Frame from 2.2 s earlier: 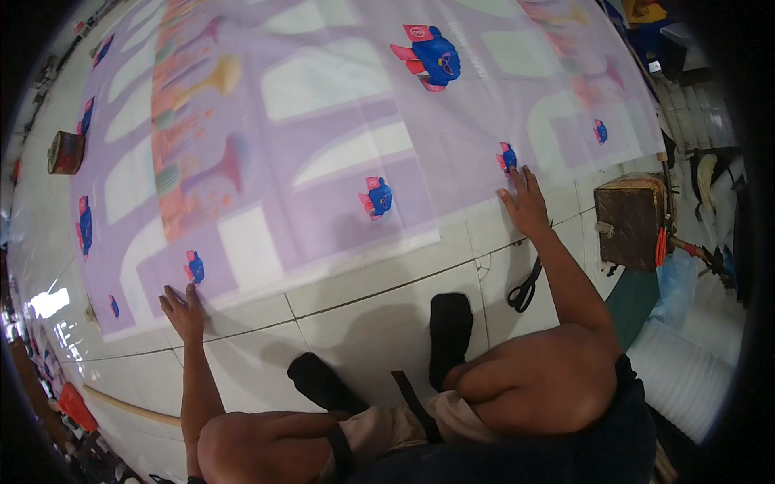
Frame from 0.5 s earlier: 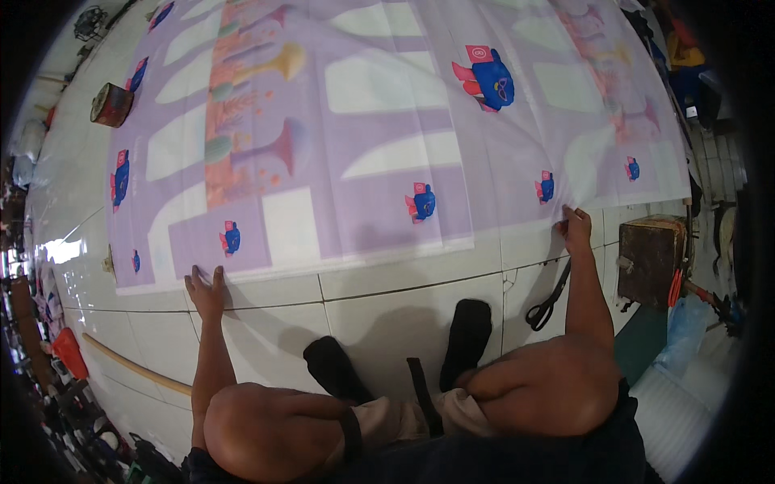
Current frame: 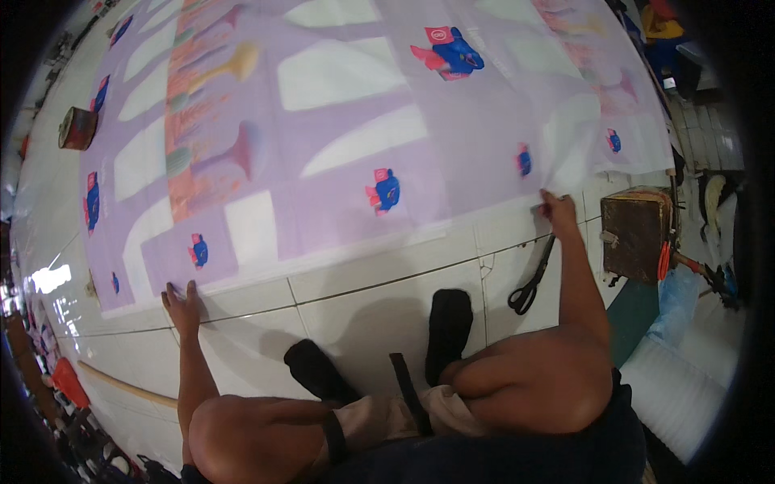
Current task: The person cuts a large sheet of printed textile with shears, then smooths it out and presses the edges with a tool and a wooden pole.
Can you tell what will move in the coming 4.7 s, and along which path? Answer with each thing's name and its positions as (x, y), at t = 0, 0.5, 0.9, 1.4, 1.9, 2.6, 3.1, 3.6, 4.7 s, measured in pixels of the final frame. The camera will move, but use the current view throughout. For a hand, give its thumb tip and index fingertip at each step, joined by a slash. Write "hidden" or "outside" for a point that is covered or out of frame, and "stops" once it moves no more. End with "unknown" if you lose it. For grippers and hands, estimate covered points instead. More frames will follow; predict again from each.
lilac printed textile sheet: (363, 75) (372, 72) (355, 69) (353, 67) (323, 66) (351, 42) (362, 52) (355, 44) (329, 33)
long wooden pole: (139, 393) (139, 393) (139, 393) (139, 393) (139, 393) (139, 393) (139, 393) (139, 393) (95, 374)
left hand: (192, 283)/(166, 284) (193, 284)/(169, 283) (184, 288)/(167, 288) (209, 279)/(178, 278) (210, 280)/(179, 281) (211, 266)/(183, 268) (208, 281)/(178, 278) (207, 285)/(176, 283) (145, 357)/(144, 354)
right hand: (545, 187)/(545, 202) (542, 196)/(543, 209) (547, 185)/(541, 204) (537, 193)/(541, 205) (538, 193)/(543, 204) (554, 197)/(555, 204) (554, 182)/(569, 182) (511, 141)/(527, 125) (360, 216)/(355, 186)

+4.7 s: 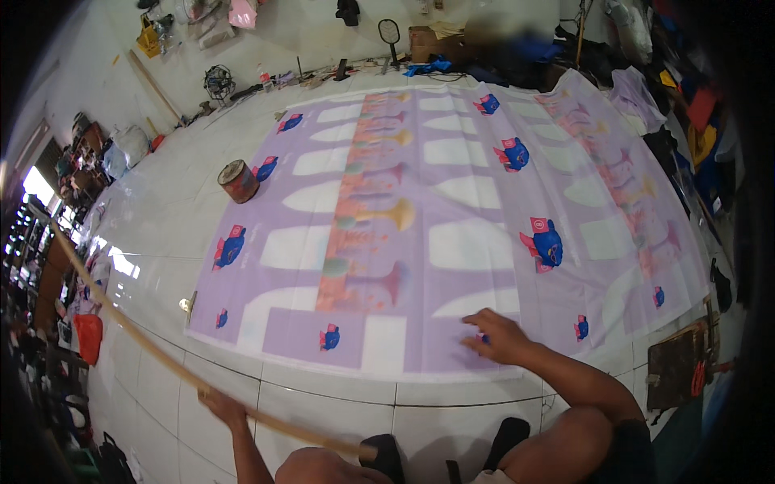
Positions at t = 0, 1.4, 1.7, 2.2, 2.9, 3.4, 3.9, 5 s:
lilac printed textile sheet: (472, 218) (467, 220) (471, 221) (466, 224) (471, 222) (471, 225) (471, 225) (471, 239)
long wooden pole: (163, 359) (479, 211) (529, 205) (486, 189) (533, 227) (408, 249) (358, 452) (364, 415)
left hand: (211, 386)/(208, 383) (314, 360)/(290, 345) (305, 366)/(284, 355) (292, 362)/(269, 354) (297, 366)/(274, 358) (274, 371)/(266, 366) (279, 426)/(271, 433) (332, 364)/(307, 341)
right hand: (466, 345)/(467, 325) (532, 335)/(544, 316) (563, 332)/(576, 317) (530, 306)/(537, 284) (540, 260)/(547, 246) (498, 367)/(496, 345) (486, 393)/(482, 373) (526, 378)/(525, 360)

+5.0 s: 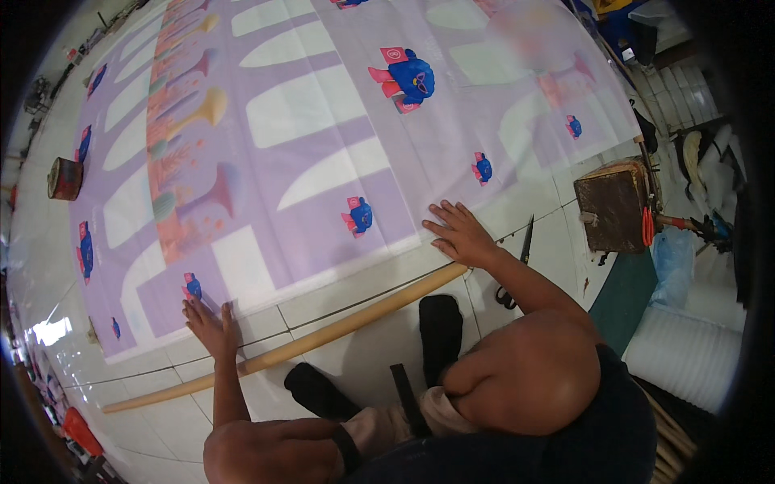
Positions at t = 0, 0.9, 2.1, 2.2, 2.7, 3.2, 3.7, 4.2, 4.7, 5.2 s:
lilac printed textile sheet: (321, 97) (319, 92) (308, 75) (306, 74) (291, 78) stops
long wooden pole: (291, 350) (291, 350) (291, 350) (291, 350) (248, 372) (136, 271) (227, 189) (250, 161) (253, 152) (273, 122)
left hand: (224, 306)/(191, 297) (233, 305)/(197, 295) (234, 307)/(200, 298) (223, 311)/(192, 306) (201, 377)/(194, 388) (105, 241)/(94, 244) (203, 161)/(180, 162) (316, 303)/(294, 274) (326, 305)/(306, 275) (329, 305)/(306, 275)
right hand: (439, 242)/(430, 220) (433, 250)/(426, 230) (419, 265)/(411, 244) (420, 265)/(412, 244) (423, 258)/(415, 242) (416, 251)/(416, 240) (426, 263)/(418, 246) (431, 267)/(418, 247) (420, 264)/(416, 245) (424, 223)/(419, 188)

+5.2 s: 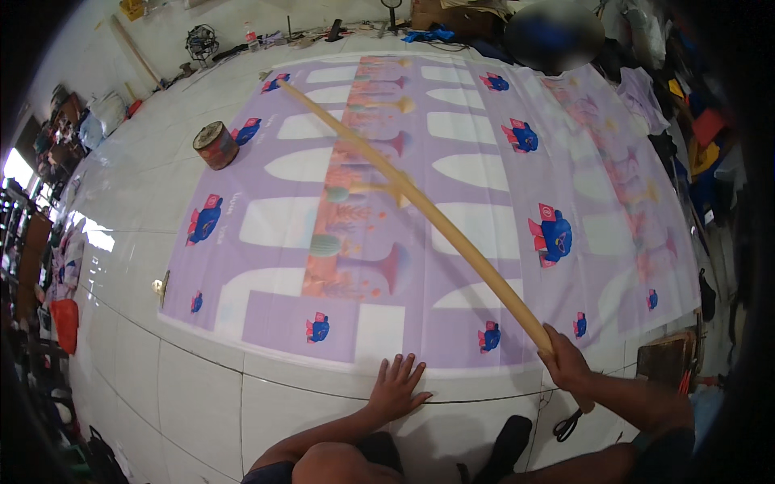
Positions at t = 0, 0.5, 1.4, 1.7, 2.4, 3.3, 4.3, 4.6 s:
lilac printed textile sheet: (472, 206) (472, 206) (472, 206) (472, 206) (472, 206) (472, 206) (493, 221) (493, 219)
long wooden pole: (451, 232) (397, 246) (527, 262) (396, 238) (506, 226) (484, 232) (569, 246) (569, 246)
left hand: (427, 394)/(419, 364) (425, 398)/(418, 365) (422, 396)/(416, 364) (420, 396)/(415, 365) (424, 397)/(418, 365) (416, 396)/(415, 365) (395, 356)/(382, 326) (398, 358)/(384, 327)
right hand: (535, 355)/(540, 328) (441, 338)/(450, 316) (507, 357)/(527, 341) (427, 331)/(437, 305) (506, 318)/(520, 299) (469, 315)/(485, 294) (515, 358)/(527, 340) (515, 357)/(529, 340)

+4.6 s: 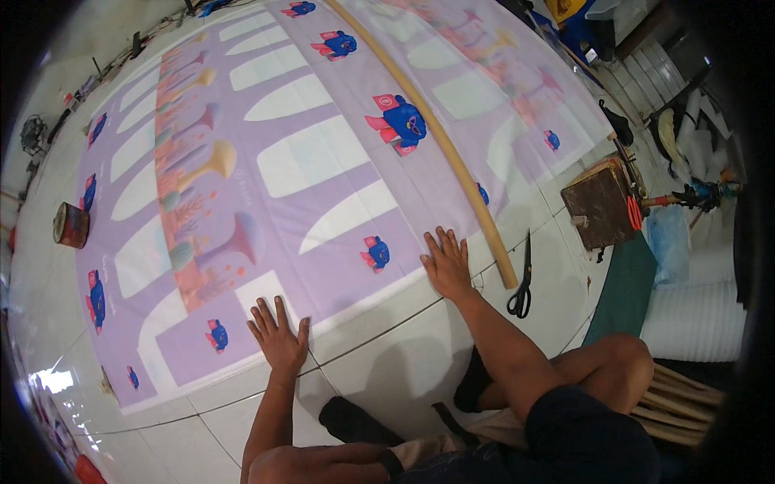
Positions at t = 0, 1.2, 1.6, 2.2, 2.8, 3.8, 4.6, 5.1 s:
lilac printed textile sheet: (325, 136) (318, 137) (314, 139) (306, 136) (296, 141) (312, 129) (317, 132) (317, 132)
long wooden pole: (434, 123) (434, 123) (434, 123) (434, 123) (434, 123) (423, 108) (168, 343) (223, 458)
left hand: (307, 320)/(276, 298) (244, 347)/(210, 339) (217, 370)/(195, 371) (217, 380)/(196, 381) (217, 379)/(197, 382) (195, 386)/(184, 383) (263, 385)/(254, 364) (223, 446)/(233, 442)
right hand: (425, 258)/(430, 234) (372, 241)/(376, 213) (378, 241)/(382, 210) (381, 237)/(384, 207) (390, 235)/(383, 206) (487, 259)/(502, 243) (381, 337)/(370, 318) (390, 359)/(368, 335)

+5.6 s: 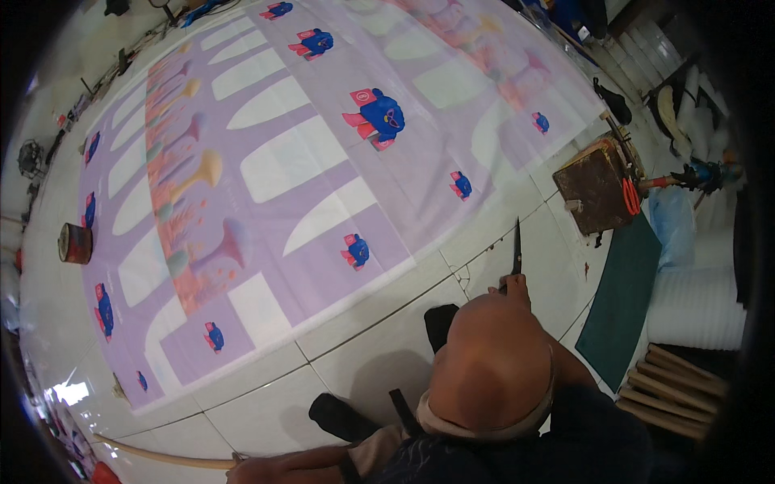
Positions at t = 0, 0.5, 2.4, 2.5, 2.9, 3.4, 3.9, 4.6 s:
lilac printed textile sheet: (303, 139) (303, 139) (318, 155) stops
long wooden pole: (194, 462) (237, 434) stops
black shears: (517, 266) (511, 270) (436, 286) (435, 286) (439, 282) (435, 287) (438, 286) (432, 284)
left hand: (222, 444)/(219, 454) (325, 297)/(317, 274) (402, 271)/(401, 264) (403, 271)/(402, 264) (398, 272)/(401, 264) (399, 272)/(400, 263) (396, 268)/(397, 261) (403, 272)/(404, 267)
right hand: (495, 285)/(506, 280) (497, 301)/(511, 295) (436, 325)/(440, 329) (436, 325)/(440, 329) (442, 320)/(444, 324) (441, 327)/(444, 332) (445, 326)/(449, 331) (434, 324)/(442, 326)

